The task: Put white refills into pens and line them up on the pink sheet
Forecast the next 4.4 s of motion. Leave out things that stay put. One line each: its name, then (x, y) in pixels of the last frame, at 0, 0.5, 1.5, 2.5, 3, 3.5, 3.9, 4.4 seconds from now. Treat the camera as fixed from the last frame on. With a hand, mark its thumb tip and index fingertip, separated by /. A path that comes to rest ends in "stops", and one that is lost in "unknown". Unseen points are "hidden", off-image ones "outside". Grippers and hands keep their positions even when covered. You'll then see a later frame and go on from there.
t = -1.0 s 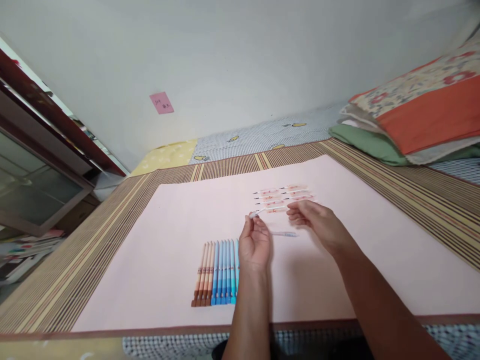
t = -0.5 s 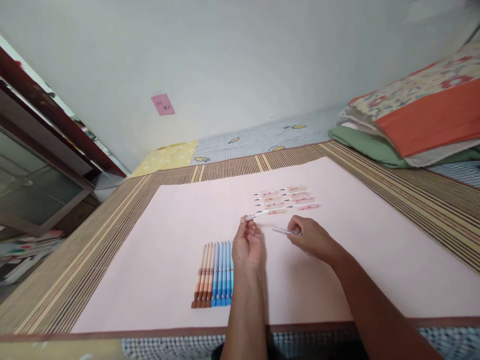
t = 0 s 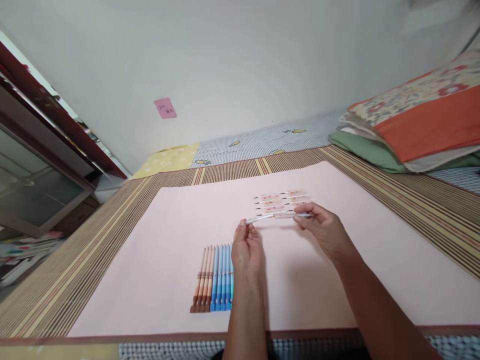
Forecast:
pale lavender pen barrel: (293, 215) (290, 214) (278, 220) (277, 220) (276, 221) (274, 226) (275, 229) (271, 224)
left hand: (245, 223)/(242, 223) (245, 221)/(243, 224) (259, 222)/(254, 214) (254, 219)/(253, 219) (255, 217)/(254, 218) (263, 218)/(262, 223) (266, 222)/(266, 215) (264, 220)/(266, 219)
right hand: (294, 217)/(296, 212) (294, 217)/(297, 211) (287, 220)/(288, 223) (286, 217)/(293, 230) (285, 218)/(292, 231) (276, 228)/(277, 232) (280, 228)/(284, 239) (278, 226)/(283, 237)

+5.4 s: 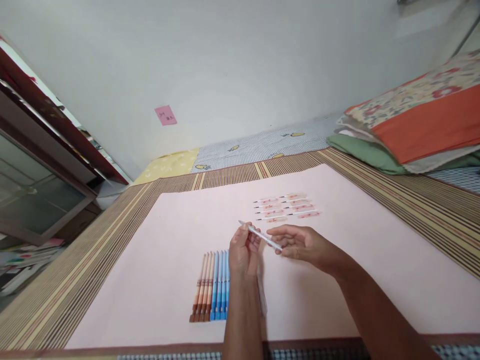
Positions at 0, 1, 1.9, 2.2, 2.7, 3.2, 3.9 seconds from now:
pale lavender pen barrel: (262, 237) (257, 238) (270, 279) (269, 284) stops
left hand: (248, 223)/(250, 225) (247, 224)/(249, 219) (215, 226)/(218, 224) (218, 226)/(222, 223) (221, 225)/(224, 223) (223, 225)/(226, 223) (226, 226)/(228, 223)
right hand: (280, 250)/(269, 235) (276, 260)/(265, 242) (264, 275)/(262, 267) (265, 275)/(261, 249) (269, 275)/(261, 261) (267, 272)/(269, 271) (270, 275)/(267, 269)

